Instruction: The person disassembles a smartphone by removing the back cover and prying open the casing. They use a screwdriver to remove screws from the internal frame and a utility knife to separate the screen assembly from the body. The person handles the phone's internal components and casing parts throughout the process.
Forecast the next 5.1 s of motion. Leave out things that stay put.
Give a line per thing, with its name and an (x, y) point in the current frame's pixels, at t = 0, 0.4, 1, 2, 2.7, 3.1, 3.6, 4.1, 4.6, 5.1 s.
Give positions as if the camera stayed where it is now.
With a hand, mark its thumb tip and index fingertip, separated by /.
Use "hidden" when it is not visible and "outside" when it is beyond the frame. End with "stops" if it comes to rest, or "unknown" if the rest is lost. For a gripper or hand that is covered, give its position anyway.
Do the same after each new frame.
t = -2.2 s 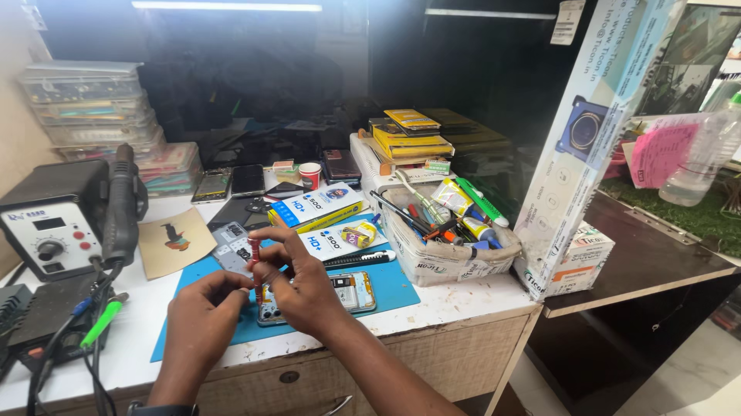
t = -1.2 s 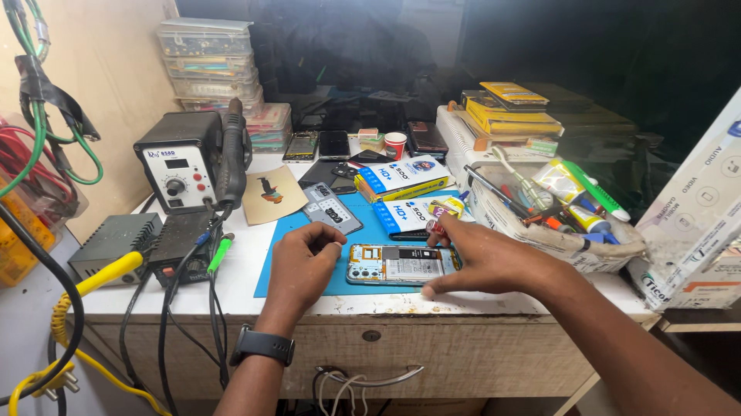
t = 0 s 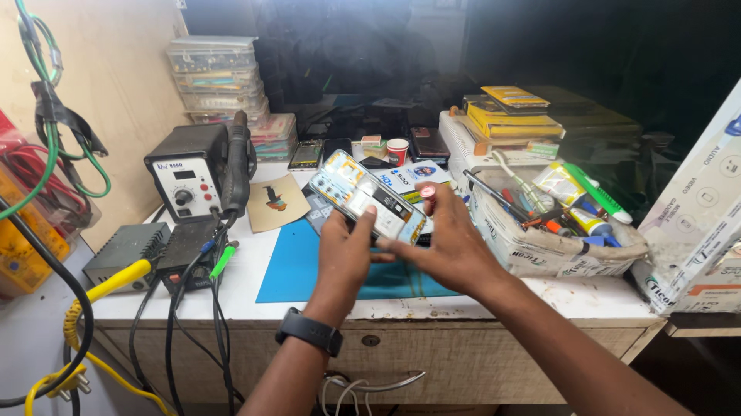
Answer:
light blue smartphone with exposed internals: (367, 199) (336, 201) (338, 214) (333, 225) (348, 232) stops
red precision screwdriver: (427, 196) (416, 241) (429, 245) stops
left hand: (370, 208)/(373, 212) (316, 189)/(332, 189) (329, 197)/(335, 198) (325, 179)/(339, 196) (352, 190)/(357, 201) (356, 193)/(359, 204) (356, 192)/(360, 205) (351, 188)/(362, 210) (354, 187)/(372, 207) (352, 186)/(368, 215)
right hand: (389, 245)/(424, 193) (427, 251)/(418, 240) (429, 254)/(428, 241) (432, 159)/(426, 158) (375, 184)/(372, 188) (378, 183)/(374, 187) (379, 184)/(375, 187) (378, 182)/(375, 188) (384, 178)/(382, 180) (381, 183)/(379, 189)

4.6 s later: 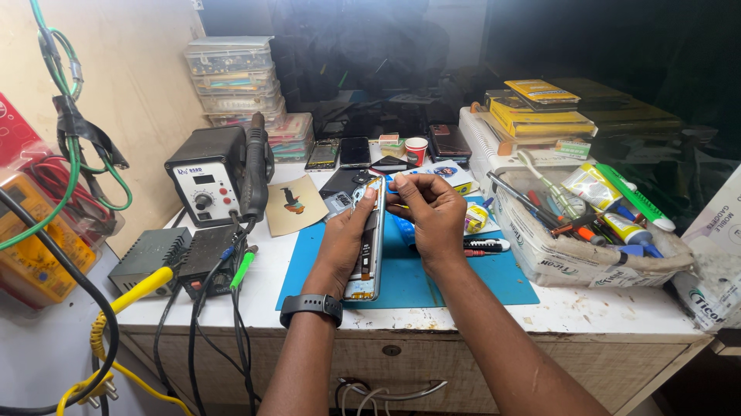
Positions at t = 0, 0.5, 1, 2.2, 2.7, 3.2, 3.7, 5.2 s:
left hand: (370, 190)/(389, 209) (368, 188)/(385, 218) (368, 188)/(381, 219) (371, 194)/(380, 208) (377, 196)/(383, 211) (375, 196)/(383, 211) (374, 199)/(378, 207) (353, 193)/(354, 198)
right hand: (403, 179)/(400, 181) (399, 185)/(397, 190) (395, 187)/(395, 192) (399, 186)/(399, 187) (541, 206)/(542, 195) (532, 222)/(540, 215) (400, 186)/(397, 191) (378, 175)/(381, 183)

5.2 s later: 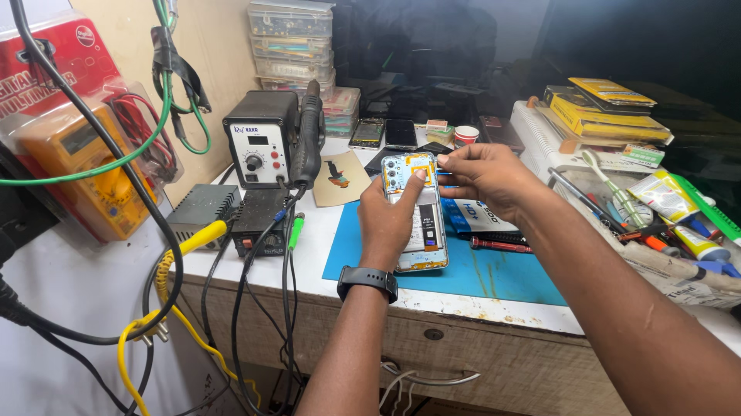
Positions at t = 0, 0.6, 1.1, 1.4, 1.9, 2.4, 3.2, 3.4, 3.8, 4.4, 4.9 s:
light blue smartphone with exposed internals: (416, 213) (408, 210) (384, 200) (387, 201) (435, 229) (454, 145) (429, 159) (433, 161) (435, 163) (439, 167) (442, 169)
left hand: (421, 172)/(417, 178) (407, 172)/(405, 180) (362, 161)/(370, 162) (367, 161)/(375, 165) (438, 191)/(447, 196) (453, 153)/(437, 151) (456, 152)/(429, 137) (461, 158)/(426, 134) (465, 165)/(437, 138) (467, 175)/(432, 143) (470, 179)/(432, 142)
right hand: (443, 159)/(444, 167) (453, 154)/(452, 158) (418, 212)/(412, 202) (423, 219)/(413, 201) (470, 200)/(464, 169) (481, 183)/(482, 176) (463, 206)/(455, 199) (461, 210)/(454, 204) (458, 218)/(453, 211) (458, 220)/(452, 217) (458, 222)/(453, 218)

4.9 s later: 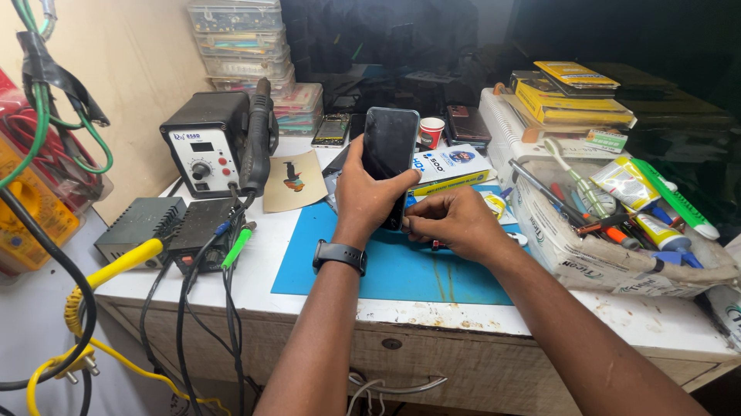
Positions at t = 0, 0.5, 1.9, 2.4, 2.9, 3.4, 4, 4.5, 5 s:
light blue smartphone with exposed internals: (388, 168) (384, 167) (407, 181) (409, 187) (406, 189) (412, 190) (406, 191) (402, 193) (398, 199)
left hand: (416, 177)/(377, 139) (414, 172)/(365, 141) (424, 157)/(400, 150) (426, 159)/(403, 153) (422, 158)/(403, 160) (427, 160)/(413, 164) (424, 159)/(408, 164) (425, 168)/(401, 168) (417, 170)/(395, 171)
right hand: (408, 223)/(404, 219) (411, 213)/(410, 212) (441, 174)/(435, 176) (449, 162)/(437, 156) (437, 175)/(431, 159) (448, 166)/(435, 168) (451, 160)/(431, 172) (456, 164)/(437, 180) (449, 177)/(432, 196)

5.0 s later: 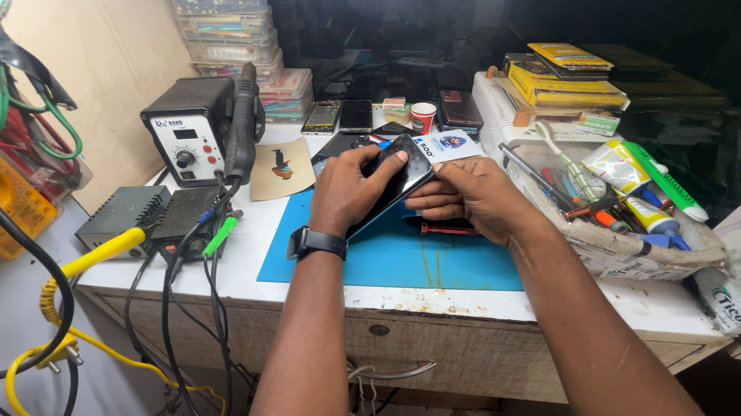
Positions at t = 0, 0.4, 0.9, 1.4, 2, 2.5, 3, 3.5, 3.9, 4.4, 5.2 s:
light blue smartphone with exposed internals: (387, 187) (393, 192) (399, 202) (422, 128) (354, 166) (359, 168) (350, 170) (353, 171) (372, 177) (390, 187) (367, 166)
left hand: (405, 158)/(384, 160) (407, 155)/(393, 175) (408, 159)/(395, 181) (348, 116)/(330, 133) (347, 126)/(325, 139) (361, 132)/(329, 140) (358, 141)/(315, 130) (369, 146)/(328, 121) (392, 139)/(363, 119) (403, 138)/(405, 122) (358, 117)/(354, 115)
right hand: (438, 164)/(421, 184) (438, 165)/(424, 180) (442, 159)/(426, 179) (444, 142)/(438, 140) (398, 180)/(392, 158) (399, 180)/(394, 164) (395, 192)/(383, 188) (392, 201)/(387, 202) (398, 191)/(394, 197) (422, 157)/(415, 157) (397, 175)/(390, 177)

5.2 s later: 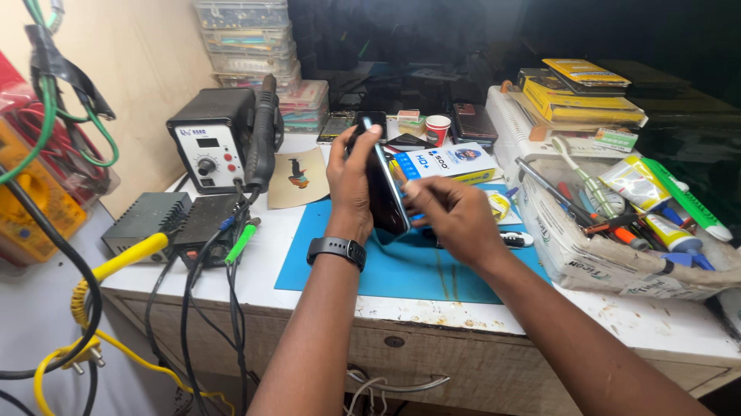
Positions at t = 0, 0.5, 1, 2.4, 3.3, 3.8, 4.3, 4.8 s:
light blue smartphone with exposed internals: (382, 178) (355, 180) (362, 185) (347, 176) (355, 187) (402, 215) (412, 225) (417, 236)
red precision screwdriver: (456, 244) (456, 244) (456, 244) (456, 244) (457, 166) (498, 125) (476, 134) (461, 143)
left hand: (374, 130)/(370, 128) (332, 130)/(346, 136) (336, 133)/(368, 117) (321, 152)/(380, 112) (339, 139)/(405, 119) (412, 151)/(464, 180) (427, 163)/(475, 199) (432, 166)/(466, 214)
right hand: (413, 187)/(404, 189) (377, 217)/(368, 188) (374, 240)/(373, 205) (460, 148)/(451, 156) (464, 150)/(460, 150) (507, 124)/(543, 122) (473, 145)/(507, 132) (442, 162)/(475, 135)

